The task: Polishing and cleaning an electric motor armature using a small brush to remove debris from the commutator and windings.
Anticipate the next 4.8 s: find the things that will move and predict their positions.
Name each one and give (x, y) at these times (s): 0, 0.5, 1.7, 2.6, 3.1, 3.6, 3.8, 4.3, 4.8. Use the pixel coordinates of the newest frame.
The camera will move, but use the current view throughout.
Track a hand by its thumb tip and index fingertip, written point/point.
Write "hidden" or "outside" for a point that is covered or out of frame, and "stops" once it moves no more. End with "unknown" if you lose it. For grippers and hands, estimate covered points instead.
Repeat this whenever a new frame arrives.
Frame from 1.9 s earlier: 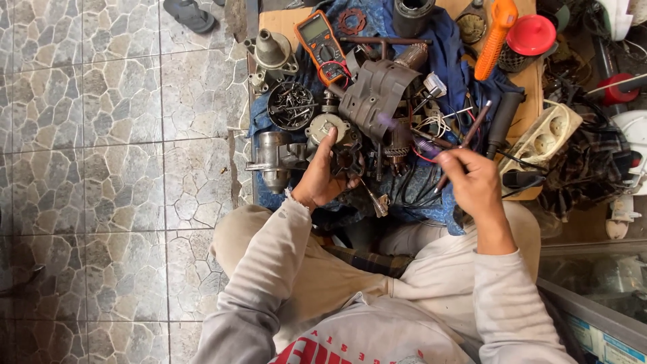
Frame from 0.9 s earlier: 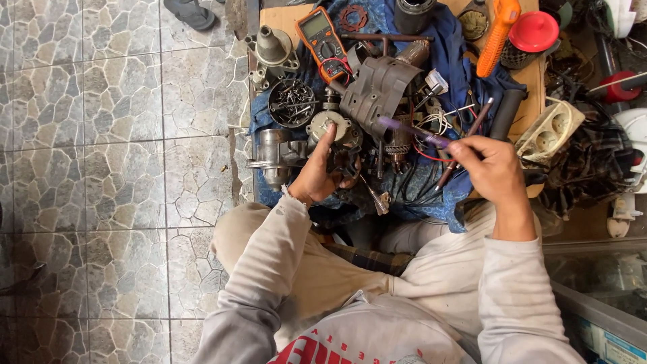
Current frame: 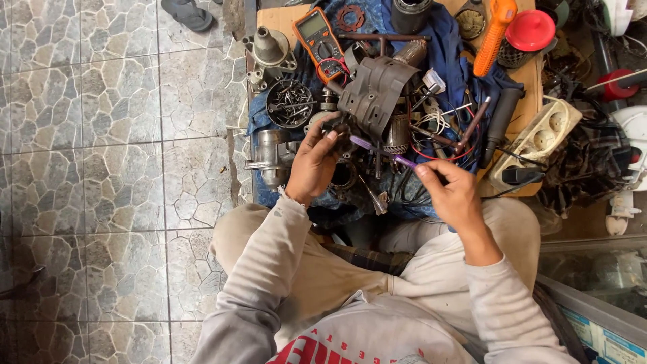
purple toothbrush: (390, 155) (403, 148) (391, 153) (405, 151) (395, 150) (396, 151) (410, 144) (375, 167) (365, 192)
right hand: (421, 170)/(418, 172) (436, 166)/(433, 166) (423, 170)/(419, 168) (437, 170)/(433, 169) (427, 171)/(424, 170) (426, 170)/(424, 170) (437, 167)/(433, 169) (382, 181)/(383, 171) (388, 187)/(382, 179)

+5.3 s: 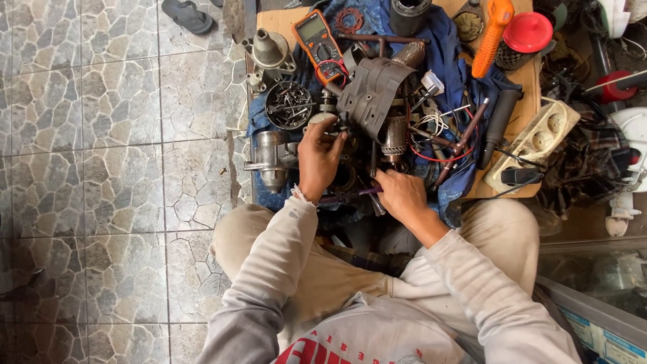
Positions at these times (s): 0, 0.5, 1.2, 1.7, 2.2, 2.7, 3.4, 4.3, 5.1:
purple toothbrush: (366, 191) (376, 172) (412, 143) (385, 159) (396, 158) (387, 164) (383, 162) (400, 153) (385, 171)
small dark motor brush holder: (344, 138) (343, 141) (369, 155) (355, 152) (348, 153) (352, 155) (354, 158) (346, 151) (354, 157)
left hand: (343, 132)/(334, 118) (335, 131)/(329, 123) (356, 147)/(355, 131) (346, 142)/(354, 126) (338, 135)/(351, 122) (342, 135)/(361, 130) (343, 132)/(360, 139) (331, 130)/(357, 132) (338, 132)/(367, 139)
right hand: (382, 187)/(378, 178) (391, 199)/(385, 189) (387, 174)/(388, 152) (405, 176)/(396, 165) (416, 171)/(412, 166) (411, 173)/(406, 170) (409, 170)/(406, 168) (422, 167)/(422, 167) (410, 178)/(410, 175)

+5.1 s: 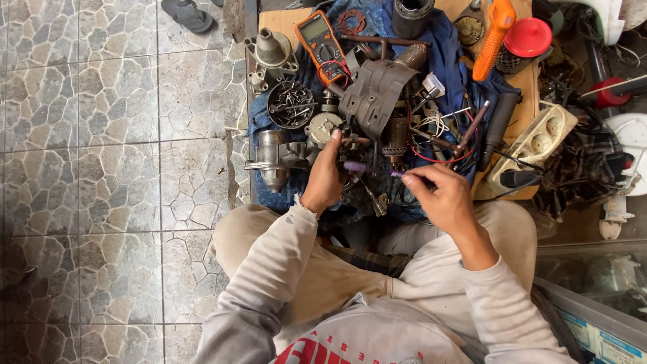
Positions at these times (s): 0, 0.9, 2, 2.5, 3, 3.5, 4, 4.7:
purple toothbrush: (382, 171) (395, 172) (398, 145) (387, 135) (377, 155) (391, 140) (373, 164) (386, 160)
small dark motor brush holder: (352, 157) (345, 166) (355, 146) (343, 141) (347, 156) (339, 151) (346, 164) (349, 168)
left hand: (336, 132)/(364, 139) (322, 147)/(352, 145) (340, 100)/(363, 120) (328, 112)/(358, 115) (348, 160)/(351, 135) (346, 157)/(345, 143) (349, 168)/(349, 152) (341, 161)/(350, 155)
right hand: (407, 178)/(407, 175) (424, 180)/(423, 176) (427, 154)/(425, 153) (417, 145)/(413, 146) (406, 163)/(402, 162) (424, 154)/(422, 151) (402, 171)/(402, 169) (418, 167)/(418, 165)

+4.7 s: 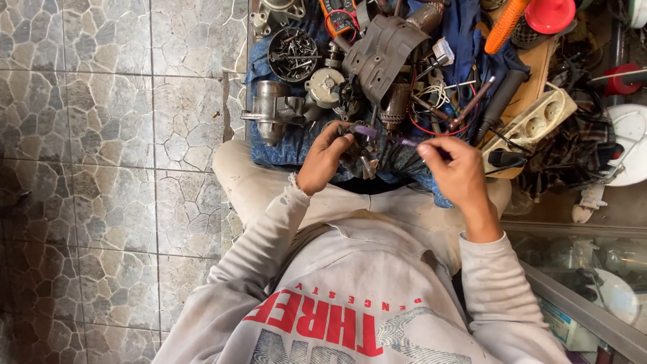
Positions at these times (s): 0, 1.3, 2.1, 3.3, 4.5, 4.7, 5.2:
purple toothbrush: (392, 139) (394, 145) (403, 147) (391, 127) (383, 150) (400, 128) (408, 134)
small dark motor brush holder: (355, 143) (350, 144) (350, 133) (371, 157) (347, 164) stops
left hand: (348, 135)/(357, 130) (345, 128)/(354, 128) (339, 126)/(347, 122) (377, 162)/(371, 139) (346, 144)/(353, 139) (350, 145)/(356, 141) (352, 144)/(356, 141)
right hand: (422, 149)/(422, 147) (423, 155)/(421, 151) (434, 153)/(433, 150) (390, 145)/(388, 142) (408, 157)/(407, 154) (429, 144)/(428, 144) (434, 146)/(430, 148)

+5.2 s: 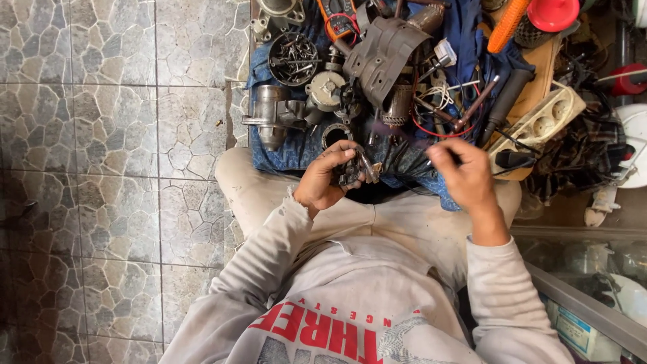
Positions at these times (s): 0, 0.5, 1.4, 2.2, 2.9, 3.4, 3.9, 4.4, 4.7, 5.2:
purple toothbrush: (406, 140) (395, 143) (400, 144) (399, 133) (386, 144) (399, 129) (484, 90) (466, 83) (424, 92) (384, 139)
small dark motor brush holder: (349, 168) (349, 174) (345, 161) (346, 157) (345, 152) (378, 142) (439, 105) (429, 88) stops
curved gray ribbed cover: (384, 58) (384, 58) (384, 58) (384, 58) (384, 58) (384, 58) (384, 61) (371, 14) (351, 53) (348, 113)
left hand: (350, 151)/(354, 148) (348, 158)/(355, 152) (342, 149)/(339, 141) (343, 146)/(341, 134) (345, 152)/(342, 131) (367, 147)/(364, 123) (405, 108)/(385, 80) (351, 47)/(345, 35) (331, 70)/(327, 66) (326, 124)/(324, 121)
right hand: (433, 151)/(429, 153) (422, 150)/(423, 157) (424, 155)/(423, 161) (423, 150)/(419, 155) (413, 154)/(414, 156) (392, 152)/(393, 156) (451, 106)/(451, 112) (467, 112)/(439, 122) (433, 132)/(420, 127) (408, 155)/(398, 154)

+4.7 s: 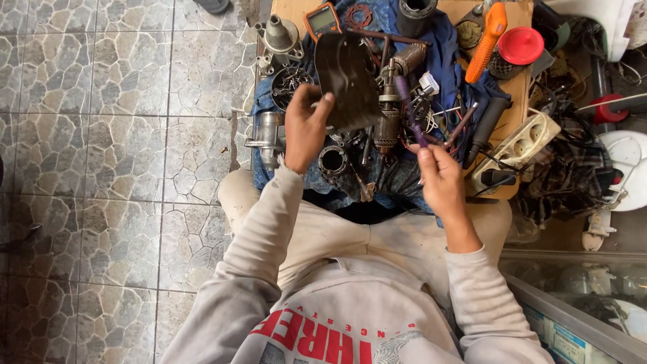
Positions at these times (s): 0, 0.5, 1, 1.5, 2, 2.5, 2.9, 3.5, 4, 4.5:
purple toothbrush: (412, 116) (378, 157) (388, 141) (413, 138) (394, 141) (367, 169) (367, 168) (410, 146) (394, 150) (368, 170)
curved gray ribbed cover: (347, 81) (343, 131) (358, 156) (332, 139) (341, 140) (341, 142) (341, 138) (328, 130) (325, 133) (341, 135)
left hand: (329, 95)/(327, 92) (324, 141)/(323, 139) (332, 155)/(330, 158) (307, 144)/(305, 145) (323, 151)/(321, 152) (326, 154)/(323, 154) (323, 148)/(322, 150) (311, 145)/(309, 145) (311, 148)/(308, 148) (319, 147)/(318, 150)
right hand: (422, 151)/(410, 147) (400, 172)/(391, 171) (414, 156)/(411, 158) (438, 158)/(434, 163) (419, 163)/(414, 169) (393, 180)/(392, 184) (393, 180)/(392, 186) (435, 166)/(432, 173) (419, 169)/(414, 175) (398, 180)/(398, 183)

